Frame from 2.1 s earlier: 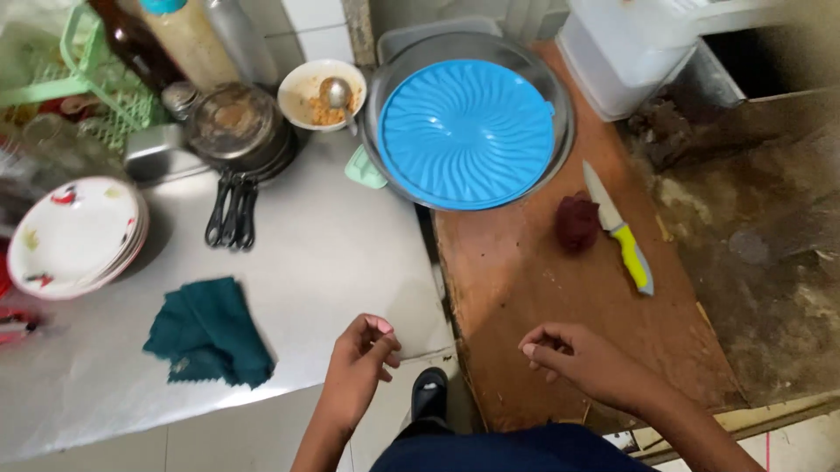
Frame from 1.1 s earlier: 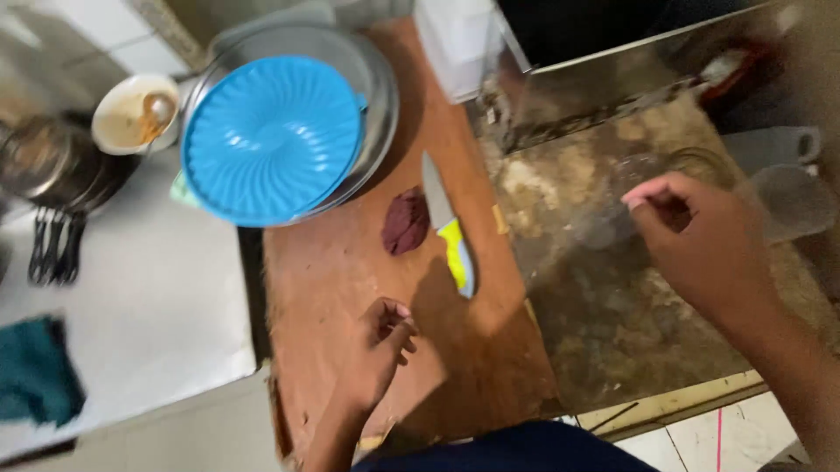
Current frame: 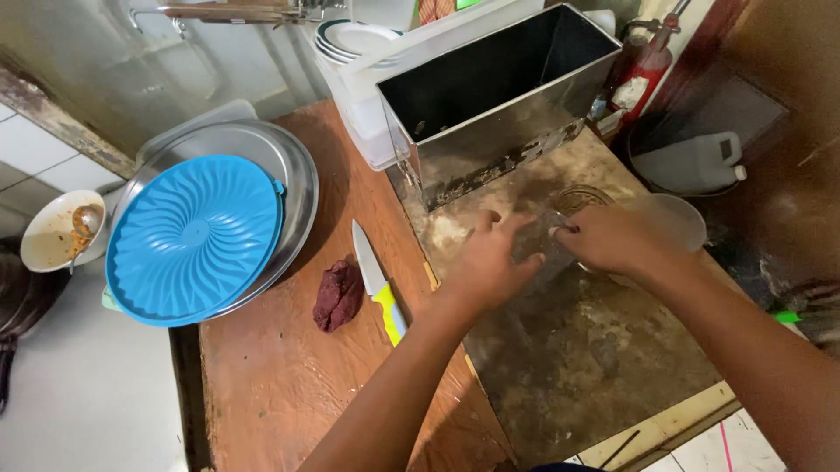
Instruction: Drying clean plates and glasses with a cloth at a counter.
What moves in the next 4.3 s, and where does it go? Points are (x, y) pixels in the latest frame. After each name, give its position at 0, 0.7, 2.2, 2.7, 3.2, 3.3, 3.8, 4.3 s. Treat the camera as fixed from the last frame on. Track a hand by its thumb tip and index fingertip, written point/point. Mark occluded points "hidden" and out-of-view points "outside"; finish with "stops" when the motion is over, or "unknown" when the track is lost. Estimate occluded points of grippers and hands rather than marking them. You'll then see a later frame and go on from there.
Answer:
clear plastic tumbler: (542, 246) (482, 254) outside outside outside outside outside outside
patterned glass mug: (579, 212) (563, 233) outside outside outside outside outside outside
tall frosted plastic cup: (664, 227) (653, 235) outside outside outside outside outside outside
left hand: (539, 261)/(526, 215) (503, 284)/(455, 287) outside outside outside outside outside outside
right hand: (556, 233)/(582, 249) (555, 271)/(577, 260) outside outside outside outside outside outside

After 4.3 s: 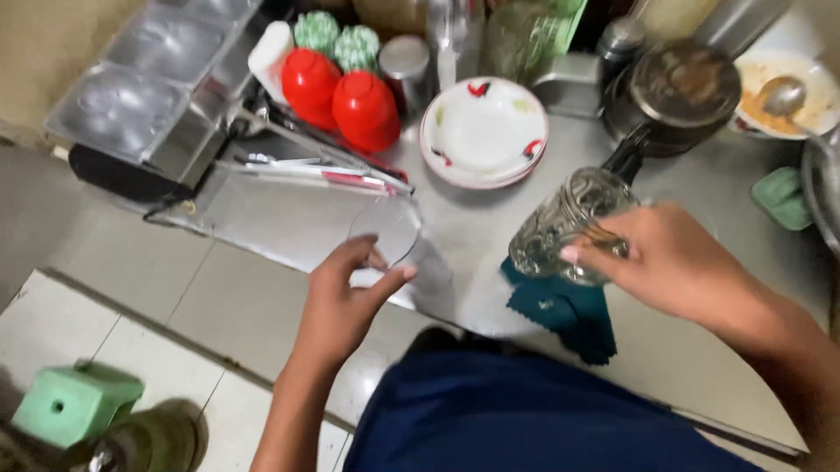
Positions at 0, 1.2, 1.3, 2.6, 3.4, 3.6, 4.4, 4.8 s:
dark teal cloth: (564, 309) (564, 309) (564, 309) (564, 309) (565, 306) (557, 321) (656, 195) (681, 180)
clear plastic tumbler: (400, 252) (418, 174) (419, 173) (475, 181) stops
patterned glass mug: (567, 223) (484, 195) (484, 193) (521, 194) stops
tall frosted plastic cup: (587, 271) (554, 173) (560, 169) (601, 168) (576, 205) (596, 207) (617, 229) (628, 225)
left hand: (411, 269)/(382, 246) (415, 212)/(407, 198) (418, 213)/(412, 191) (501, 263)/(490, 242) (586, 208)/(574, 205) (590, 201)/(593, 200) (607, 171)/(617, 190) (621, 177)/(652, 213)
right hand: (574, 267)/(581, 261) (484, 231)/(487, 223) (493, 230)/(489, 217) (598, 202)/(602, 198) (583, 301)/(573, 249) (571, 320)/(546, 274) (652, 206)/(664, 145) (673, 174)/(693, 117)

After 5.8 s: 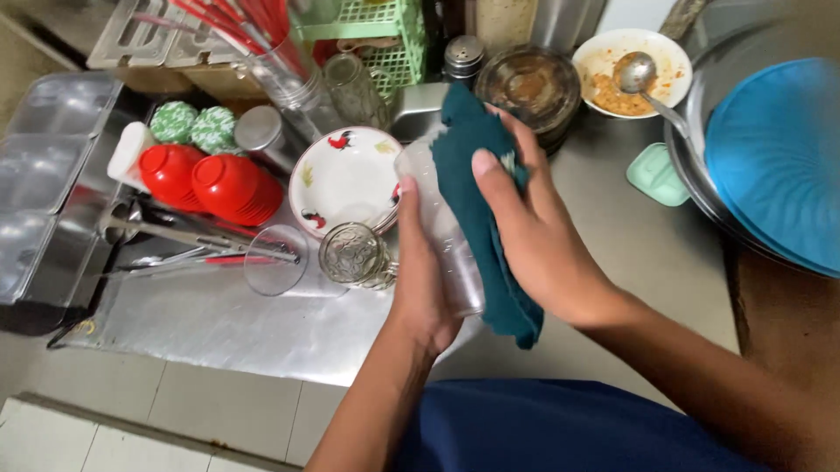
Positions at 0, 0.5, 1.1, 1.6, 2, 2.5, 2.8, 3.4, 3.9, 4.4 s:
dark teal cloth: (480, 210) (460, 240) (440, 204) (432, 220) (466, 218) (480, 224) (517, 256) (535, 263) (525, 271) (540, 246)
tall frosted plastic cup: (440, 223) (413, 168) (443, 128) (402, 151) (402, 152) (403, 154) (440, 155) (426, 162) (438, 180) (463, 259)
left hand: (409, 182)/(478, 174) (379, 195)/(447, 177) (424, 190)/(456, 176) (404, 193)/(460, 182) (403, 191)/(463, 183) (406, 152)/(433, 142) (510, 172)/(429, 132) (482, 177)/(408, 143) (484, 182)/(421, 154) (480, 274)/(432, 219)
right hand: (477, 170)/(478, 117) (447, 232)/(443, 163) (429, 238)/(423, 171) (426, 239)/(420, 168) (441, 210)/(444, 144) (487, 166)/(471, 155) (512, 173)/(464, 190) (521, 202)/(492, 226) (509, 212)/(491, 234) (537, 194)/(513, 210)

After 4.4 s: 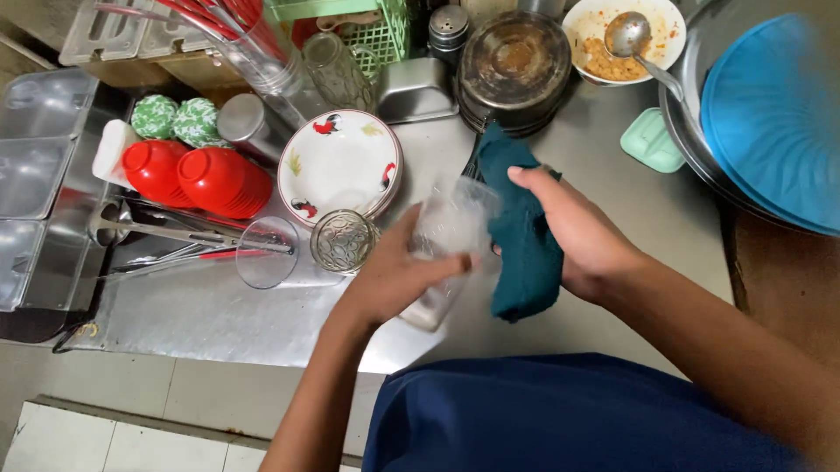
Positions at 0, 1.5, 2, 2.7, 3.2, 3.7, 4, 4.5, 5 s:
dark teal cloth: (521, 229) (497, 246) (515, 232) (489, 229) (430, 212) (421, 200) (408, 198) (413, 195) (420, 218)
tall frosted plastic cup: (449, 246) (456, 217) (469, 197) (472, 191) (442, 199) (415, 180) (417, 182) (403, 179) (406, 203)
left hand: (465, 262)/(416, 207) (422, 185)/(457, 196) (431, 160)/(475, 158) (451, 155)/(474, 164) (425, 162)/(440, 173) (387, 152)/(416, 157) (377, 146)/(392, 153) (357, 163)/(397, 160) (373, 164)/(394, 170)
right hand: (519, 174)/(497, 193) (498, 270)/(491, 226) (525, 268)/(507, 216) (485, 204)/(455, 169) (437, 235)/(414, 177) (435, 185)/(414, 175) (412, 208)/(382, 163) (421, 194)/(398, 164) (418, 216)/(398, 179)

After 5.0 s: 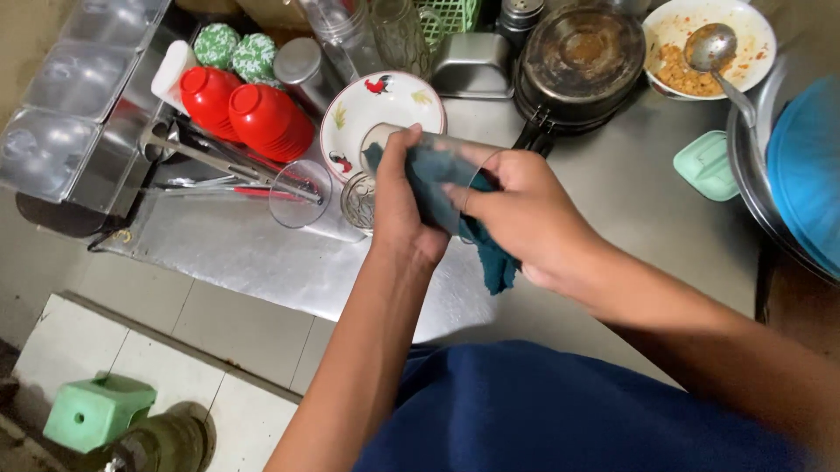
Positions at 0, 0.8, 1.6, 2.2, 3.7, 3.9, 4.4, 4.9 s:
dark teal cloth: (446, 194) (479, 148) (481, 171) (518, 203) (536, 210) (535, 207) (519, 203) (502, 190)
tall frosted plastic cup: (436, 177) (489, 124) (494, 150) (516, 179) (498, 161) (509, 168) (510, 167) (515, 187)
left hand: (411, 130)/(430, 141) (477, 80)/(498, 94) (480, 102)/(493, 116) (485, 140)/(513, 155) (473, 110)/(492, 119) (483, 117)/(506, 129) (484, 114)/(505, 134) (502, 127)/(504, 143)
right hand: (445, 191)/(432, 151) (479, 176)/(463, 110) (487, 198)/(472, 128) (530, 192)/(505, 172) (553, 195)/(517, 189) (552, 194)/(514, 185) (539, 182)/(504, 171) (507, 213)/(497, 146)

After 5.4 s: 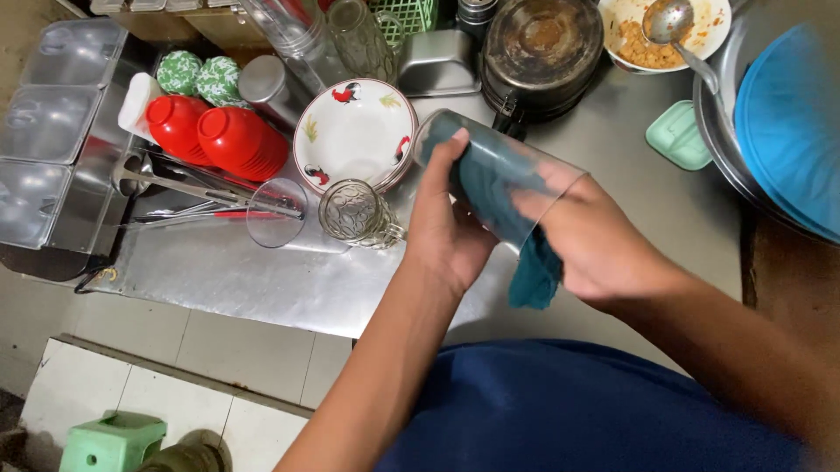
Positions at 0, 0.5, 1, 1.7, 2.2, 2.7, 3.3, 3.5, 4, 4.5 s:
dark teal cloth: (496, 197) (508, 205) (512, 222) (588, 245) (580, 191) (495, 223) (500, 214) (508, 211) (500, 231) (519, 210)
tall frosted plastic cup: (496, 177) (459, 156) (434, 159) (426, 155) (453, 235) (472, 264) (472, 243) (472, 241) (456, 257) (460, 254)
left hand: (455, 139)/(476, 147) (427, 125)/(462, 128) (391, 128)/(450, 122) (369, 119)/(444, 117) (429, 187)/(484, 201) (440, 214)/(470, 257) (515, 269)/(492, 267) (525, 297)/(499, 273) (501, 299)/(496, 281) (500, 292)/(497, 221)
right hand: (506, 191)/(482, 159) (516, 190)/(478, 180) (514, 208)/(481, 189) (616, 231)/(580, 216) (625, 172)/(583, 161) (486, 269)/(490, 191) (506, 238)/(515, 192) (499, 228)/(503, 202) (475, 235)/(501, 209) (484, 200)/(491, 184)

